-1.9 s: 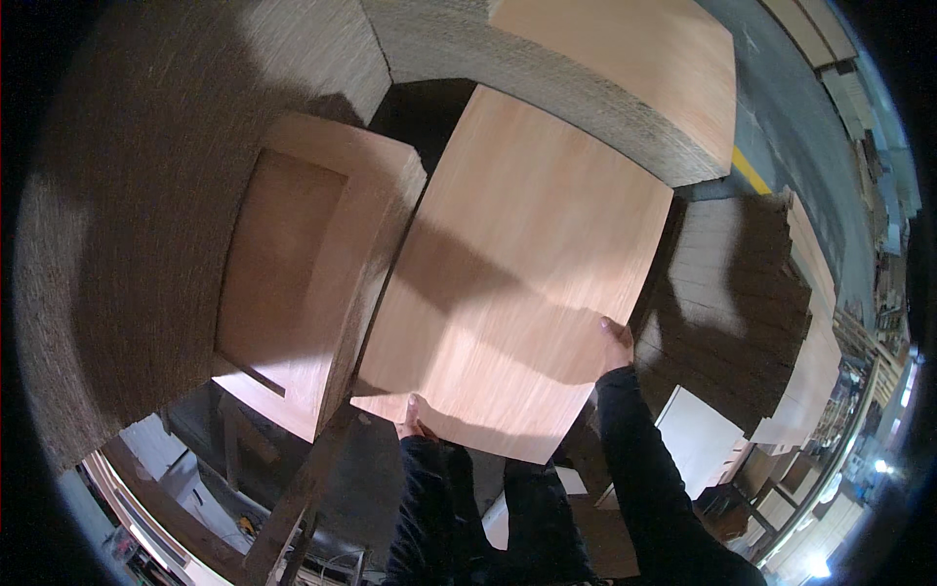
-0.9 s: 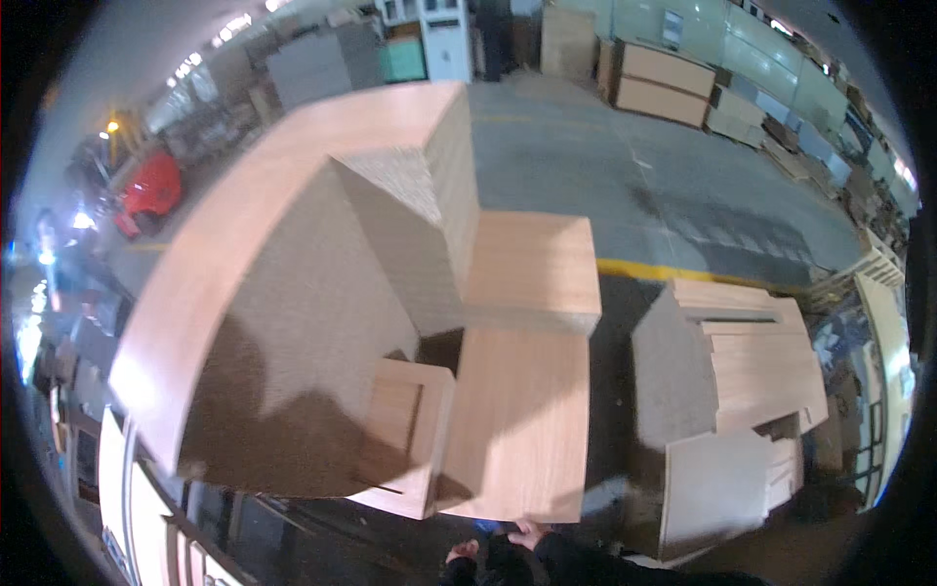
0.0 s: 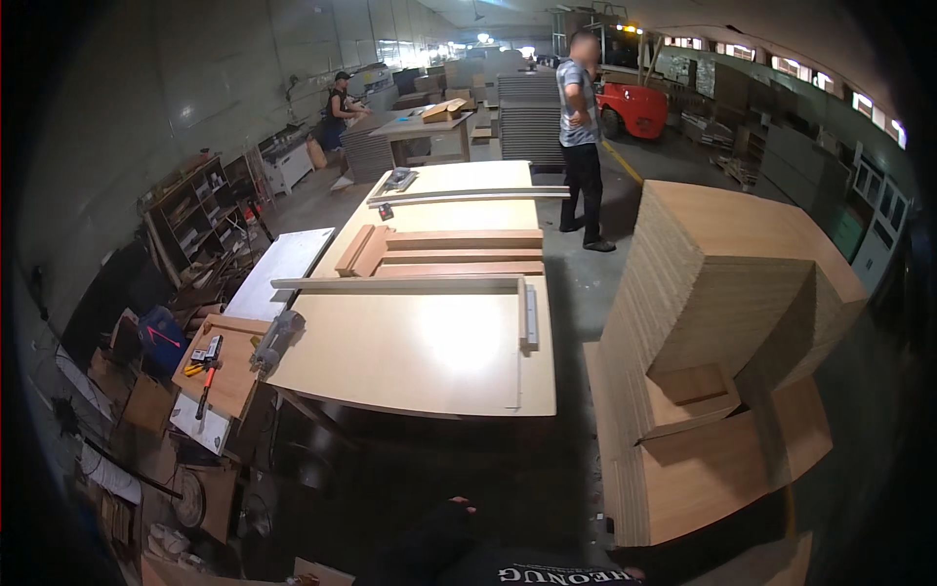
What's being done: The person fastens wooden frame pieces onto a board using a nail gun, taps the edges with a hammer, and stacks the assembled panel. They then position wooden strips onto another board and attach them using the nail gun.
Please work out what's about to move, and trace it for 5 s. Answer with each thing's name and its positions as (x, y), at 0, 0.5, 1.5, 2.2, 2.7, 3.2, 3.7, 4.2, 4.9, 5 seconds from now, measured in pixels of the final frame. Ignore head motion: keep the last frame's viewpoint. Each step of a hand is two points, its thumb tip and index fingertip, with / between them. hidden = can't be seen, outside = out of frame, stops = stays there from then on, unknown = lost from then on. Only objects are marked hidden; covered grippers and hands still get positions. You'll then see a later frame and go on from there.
flat wooden board: hidden hidden hidden outside (220, 551) (380, 408) (405, 365) (406, 350) (407, 340) (408, 339)
gray pneumatic nail gun: (277, 340) (277, 340) (277, 340) (277, 340) (277, 340) (277, 340) (277, 340) (271, 338) (247, 339) (247, 339)
left hand: (493, 496)/(483, 491) (258, 542)/(253, 541) unknown
right hand: (612, 555)/(621, 558) (462, 467)/(464, 465) outside outside (248, 493)/(243, 497) (514, 439)/(506, 433) (502, 439)/(498, 460) (414, 423)/(433, 397) (399, 431)/(429, 399) unknown

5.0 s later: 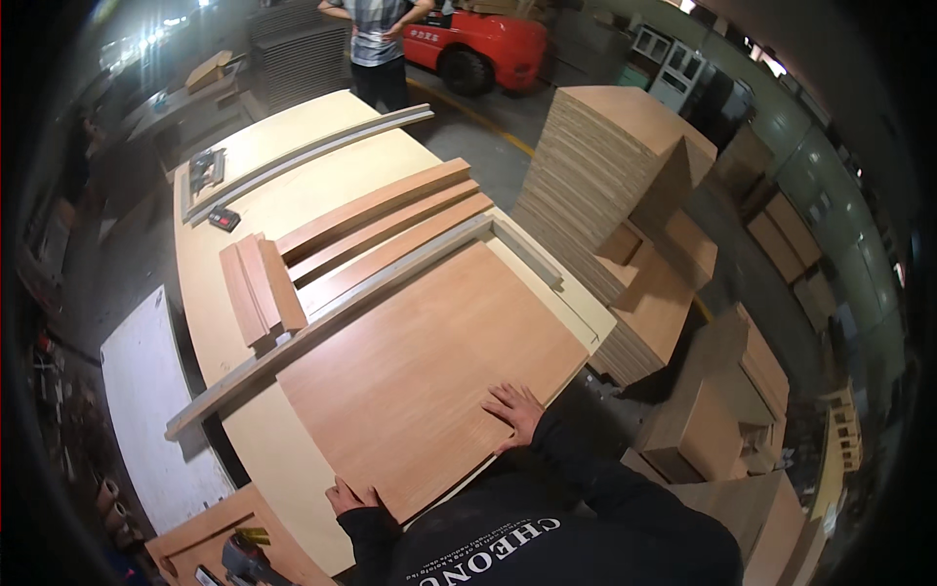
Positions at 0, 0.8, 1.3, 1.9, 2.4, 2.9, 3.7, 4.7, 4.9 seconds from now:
long wooden strip: (395, 251) (395, 251) (408, 256) (433, 283) (405, 299) (399, 298) (413, 299) (400, 307) (402, 310)
left hand: (372, 493)/(338, 477) (363, 461)/(332, 443) (373, 289)/(353, 283) (364, 345)/(341, 332) (380, 338)/(370, 333) (295, 390)/(267, 401) (288, 395)/(275, 400) (279, 407)/(257, 402) (294, 412)/(268, 407)

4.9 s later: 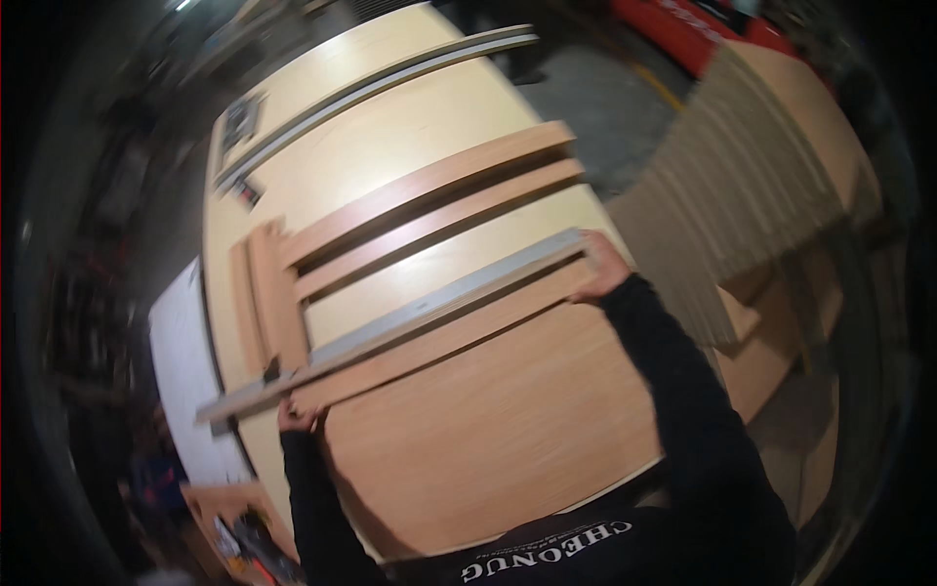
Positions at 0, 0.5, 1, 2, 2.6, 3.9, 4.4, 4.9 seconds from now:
gray pneumatic nail gun: (256, 542) (256, 542) (256, 542) (256, 542) (257, 530) (282, 422) (291, 495) (353, 400)
long wooden strip: (444, 341) (449, 339) (414, 355) (434, 340) (426, 351) (452, 337) (452, 335) (480, 321)
left hand: (319, 406)/(294, 396) (339, 400)/(314, 395) (338, 381)/(321, 386) (404, 507)/(373, 492) (269, 528)/(261, 527) (287, 433)/(285, 412) (295, 502)/(287, 475) (351, 409)/(350, 393)
right hand: (572, 300)/(583, 231) (386, 390)/(367, 324) (393, 379)/(373, 328) (389, 376)/(373, 325) (374, 392)/(364, 336) (370, 386)/(366, 333) (422, 410)/(410, 343) (489, 388)/(503, 324)

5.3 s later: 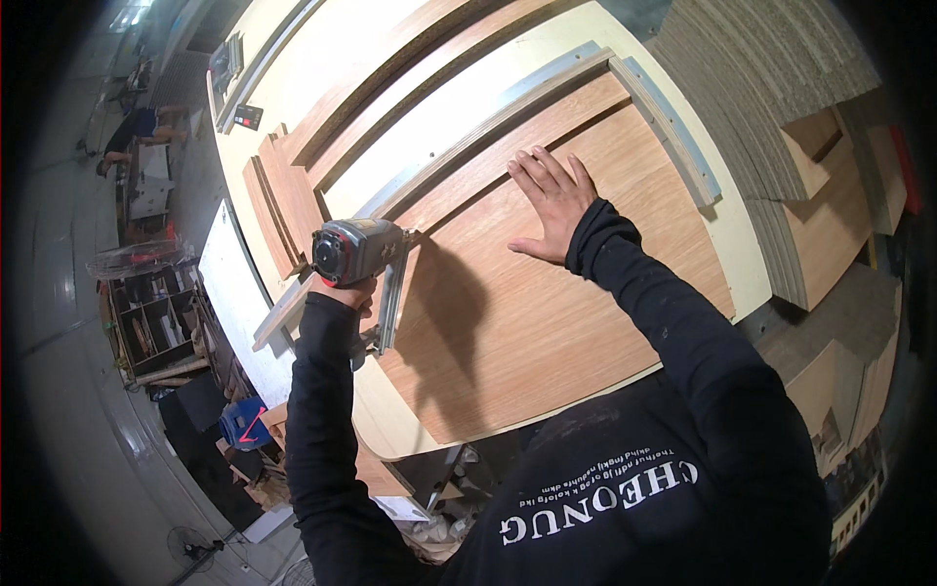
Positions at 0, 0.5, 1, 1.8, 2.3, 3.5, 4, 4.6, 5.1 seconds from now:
gray pneumatic nail gun: (363, 264) (358, 256) (438, 184) (431, 345) (430, 378) stops
long wooden strip: (498, 158) (493, 160) (508, 156) (469, 174) stops
short wooden strip: (294, 193) (294, 193) (294, 193) (294, 193) (296, 189) (651, 255) (664, 213) (676, 210) (651, 185)
short wooden strip: (268, 215) (268, 215) (268, 215) (268, 215) (274, 218) (380, 252) stops
left hand: (371, 273)/(374, 250) (365, 252)/(380, 227) (437, 191)/(450, 168) (454, 352)/(443, 331) (335, 263)/(300, 261) (474, 302)/(421, 270) (649, 222)/(611, 184) (666, 231)/(627, 185) (638, 224)/(577, 176)
right hand: (517, 238)/(518, 164) (527, 233)/(537, 153) (545, 218)/(557, 146) (503, 203)/(499, 145) (329, 234)/(338, 188) (655, 243)/(631, 240) (682, 279)/(701, 241) (680, 298)/(701, 249) (664, 285)/(651, 199)

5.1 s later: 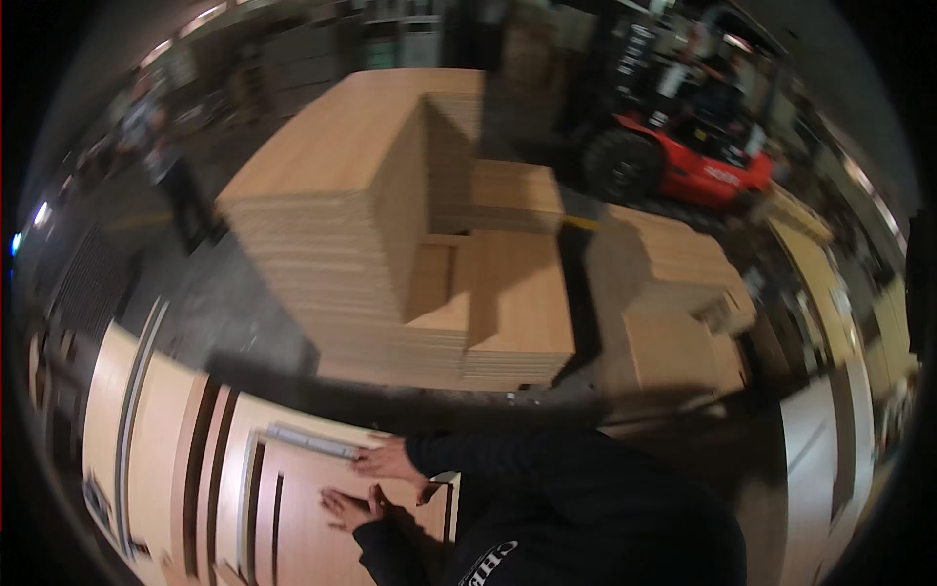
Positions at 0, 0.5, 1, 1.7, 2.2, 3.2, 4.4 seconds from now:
short wooden strip: (344, 472) (324, 464) (317, 466) (329, 473) (322, 469) (326, 464) hidden
left hand: (375, 490)/(323, 496) (355, 472)/(318, 478) (350, 470)/(310, 475) outside outside (349, 472)/(311, 477) outside
right hand: (419, 505)/(359, 475) (438, 492)/(374, 467) (447, 492)/(382, 471) (450, 484)/(385, 460) (451, 492)/(382, 472) (445, 492)/(378, 470) unknown

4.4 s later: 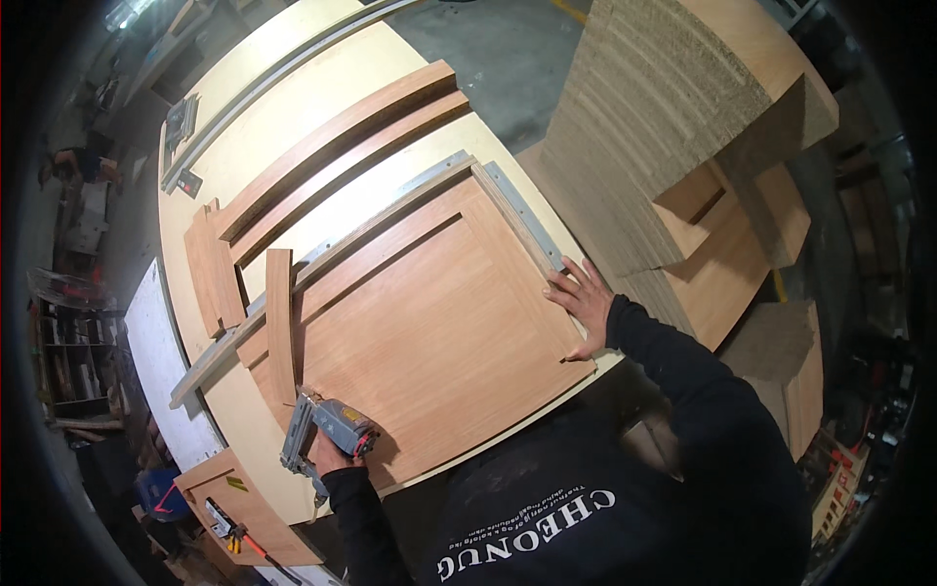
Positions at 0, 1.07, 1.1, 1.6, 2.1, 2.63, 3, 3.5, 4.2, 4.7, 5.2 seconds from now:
gray pneumatic nail gun: (329, 435) (427, 219) (429, 218) (428, 215) (444, 200) (419, 198) (425, 198) (443, 181) (454, 193) (486, 285) (495, 287)
left hand: (355, 452)/(319, 425) (405, 251)/(411, 234) (407, 251)/(410, 236) (406, 248)/(411, 234) (431, 233)/(430, 208) (401, 229)/(402, 215) (408, 237)/(406, 228) (422, 215)/(423, 206) (429, 230)/(427, 218) (456, 333)/(454, 315) (461, 322)/(468, 300)

